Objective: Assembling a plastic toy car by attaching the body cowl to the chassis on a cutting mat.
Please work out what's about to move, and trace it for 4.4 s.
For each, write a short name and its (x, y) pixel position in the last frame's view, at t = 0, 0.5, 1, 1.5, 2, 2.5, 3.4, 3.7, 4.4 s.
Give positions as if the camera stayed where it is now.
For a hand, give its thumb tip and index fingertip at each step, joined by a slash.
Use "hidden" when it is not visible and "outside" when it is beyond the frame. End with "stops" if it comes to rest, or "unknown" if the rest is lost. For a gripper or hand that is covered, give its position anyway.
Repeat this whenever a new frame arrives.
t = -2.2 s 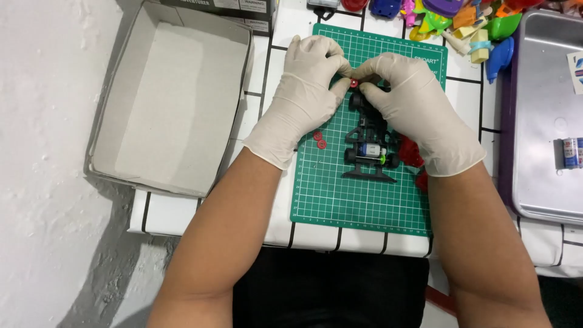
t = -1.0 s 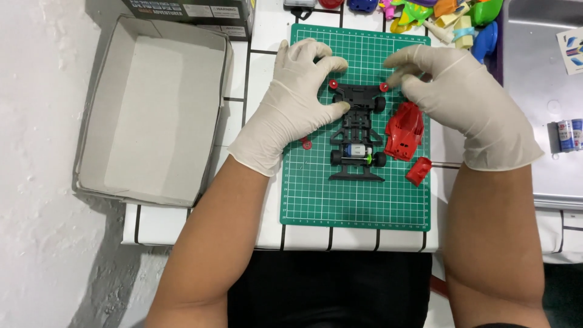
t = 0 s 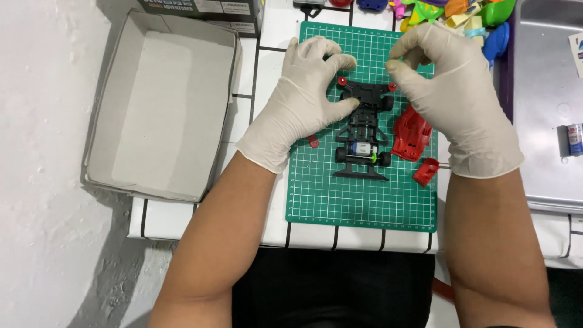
small red roller: (313, 143) (314, 144) (350, 139) (396, 133) (393, 184) (388, 183) stops
left hand: (358, 105)/(354, 67) (318, 35)/(316, 13) (318, 34)/(315, 12) (370, 87)/(370, 39) (374, 127)/(377, 61) stops
right hand: (395, 65)/(397, 63) (313, 140)/(314, 138) (309, 141)/(309, 142) (407, 139)/(399, 129) (394, 187)/(395, 179) (389, 184)/(391, 174) (389, 181)/(391, 175) (373, 190)/(411, 194) (372, 194)/(397, 181)

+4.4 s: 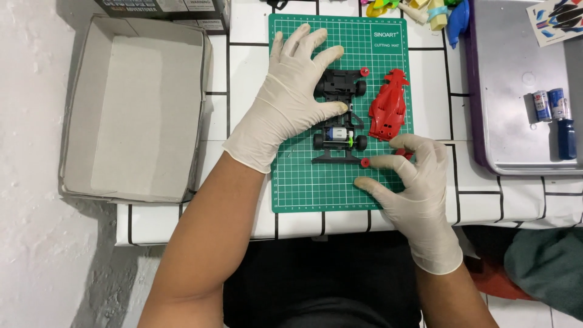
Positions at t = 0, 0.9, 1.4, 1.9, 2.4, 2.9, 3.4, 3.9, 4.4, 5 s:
small red roller: hidden hidden (291, 130) (296, 122) (327, 202) (329, 212) (329, 173) (309, 166) stops
left hand: (348, 110)/(343, 51) (305, 104)/(305, 93) (291, 130)/(292, 129) (294, 123)/(296, 122) (331, 204)/(324, 192) (333, 212)/(323, 196) (304, 172)/(290, 149) (303, 165)/(292, 140) stops
right hand: (352, 177)/(374, 161) (358, 174)/(369, 145) (369, 170)/(379, 147) (369, 169)/(379, 147) (361, 209)/(380, 187) (327, 220)/(331, 212) (326, 174)/(329, 165) (313, 164)/(308, 158) stops

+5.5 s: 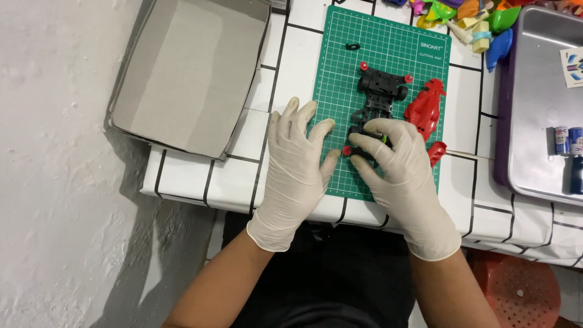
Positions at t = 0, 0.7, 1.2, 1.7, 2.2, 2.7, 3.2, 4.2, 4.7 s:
tiny metal screw: hidden hidden hidden hidden hidden (397, 218) (425, 245) (441, 214) (406, 166)
left hand: (337, 148)/(332, 122) (329, 146)/(323, 138) (328, 145)/(322, 138) (323, 145)/(319, 137) (324, 142)/(321, 142) (388, 215)/(389, 210) (421, 244)/(426, 239) (392, 209)/(392, 182) (378, 189)/(378, 152)
right hand: (353, 154)/(352, 134) (346, 153)/(355, 143) (347, 153)/(351, 144) (358, 156)/(361, 144) (390, 156)/(394, 147) (404, 226)/(415, 227) (429, 245)/(435, 241) (436, 213)/(445, 211) (401, 166)/(405, 163)

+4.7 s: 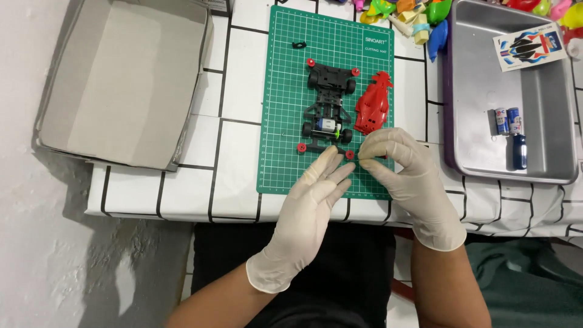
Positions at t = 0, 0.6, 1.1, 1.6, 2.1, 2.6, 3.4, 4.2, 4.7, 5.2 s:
tiny metal screw: (359, 160) (349, 152) (347, 153) (347, 153) (346, 154) (349, 154) hidden (354, 162) hidden hidden
tiny metal screw: hidden (284, 133) (284, 133) (284, 133) (284, 133) (284, 133) hidden hidden (285, 134) (345, 151)
left hand: (334, 186)/(333, 150) (334, 180)/(330, 149) (334, 179)/(331, 149) (335, 180)/(332, 149) (336, 181)/(332, 150) (337, 181)/(331, 150) (335, 176)/(331, 150) (311, 187)/(320, 168) (283, 136)/(278, 136) (344, 148)/(343, 145)
right hand: (354, 161)/(357, 158) (353, 154)/(352, 153) (354, 153)/(351, 155) (356, 156)/(351, 158) (351, 156)/(352, 161) (354, 160)/(353, 159) (351, 154)/(353, 159) (345, 164)/(351, 136) (339, 149)/(345, 127) (346, 165)/(360, 157)

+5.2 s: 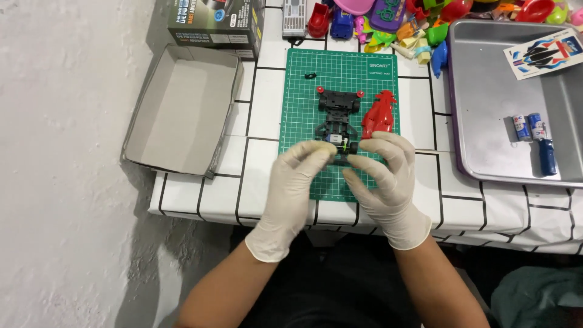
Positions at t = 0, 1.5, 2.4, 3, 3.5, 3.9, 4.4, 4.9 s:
tiny metal screw: (334, 151) (351, 174) (327, 161) (315, 157) (320, 157) stops
left hand: (333, 148)/(333, 146) (357, 173)/(356, 167) (308, 164)/(300, 147) (307, 163)/(303, 158) (304, 154)/(296, 153) (302, 150)/(293, 151) stops
right hand: (341, 165)/(351, 157) (349, 170)/(354, 173) (317, 159)/(318, 159) (303, 156)/(301, 152) stops

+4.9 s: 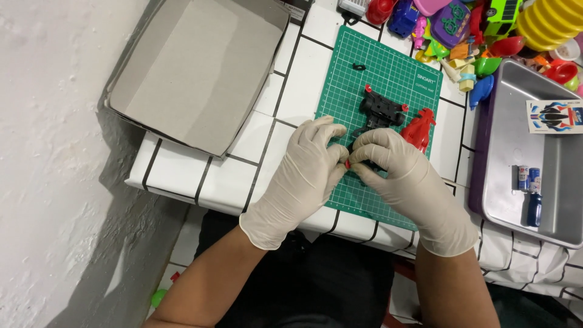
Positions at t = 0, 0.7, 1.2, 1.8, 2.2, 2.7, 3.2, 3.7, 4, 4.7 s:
black toy car chassis: (376, 128) (376, 128) (376, 128) (376, 128) (376, 128) (376, 128) (385, 122) (384, 110) stops
small red roller: (347, 164) (345, 164) (346, 164) (337, 164) (326, 152) stops
tiny metal screw: (349, 163) (346, 163) (347, 163) (334, 157) (326, 152) stops
left hand: (351, 161)/(341, 159) (345, 167)/(337, 161) (344, 165)/(338, 158) (342, 168)/(339, 162) (349, 169)/(344, 164) (347, 152)/(360, 145) (388, 152)/(401, 113) (357, 47)/(371, 36) (359, 68)/(361, 61) (361, 64)/(362, 64)
right hand: (350, 166)/(350, 162) (349, 164)/(349, 162) (353, 167)/(352, 160) (350, 166)/(349, 161) (433, 126)/(436, 101) (444, 99)/(446, 81) (449, 94)/(451, 80) (436, 99)/(434, 84) (440, 98)/(439, 83) (455, 100)/(464, 86)

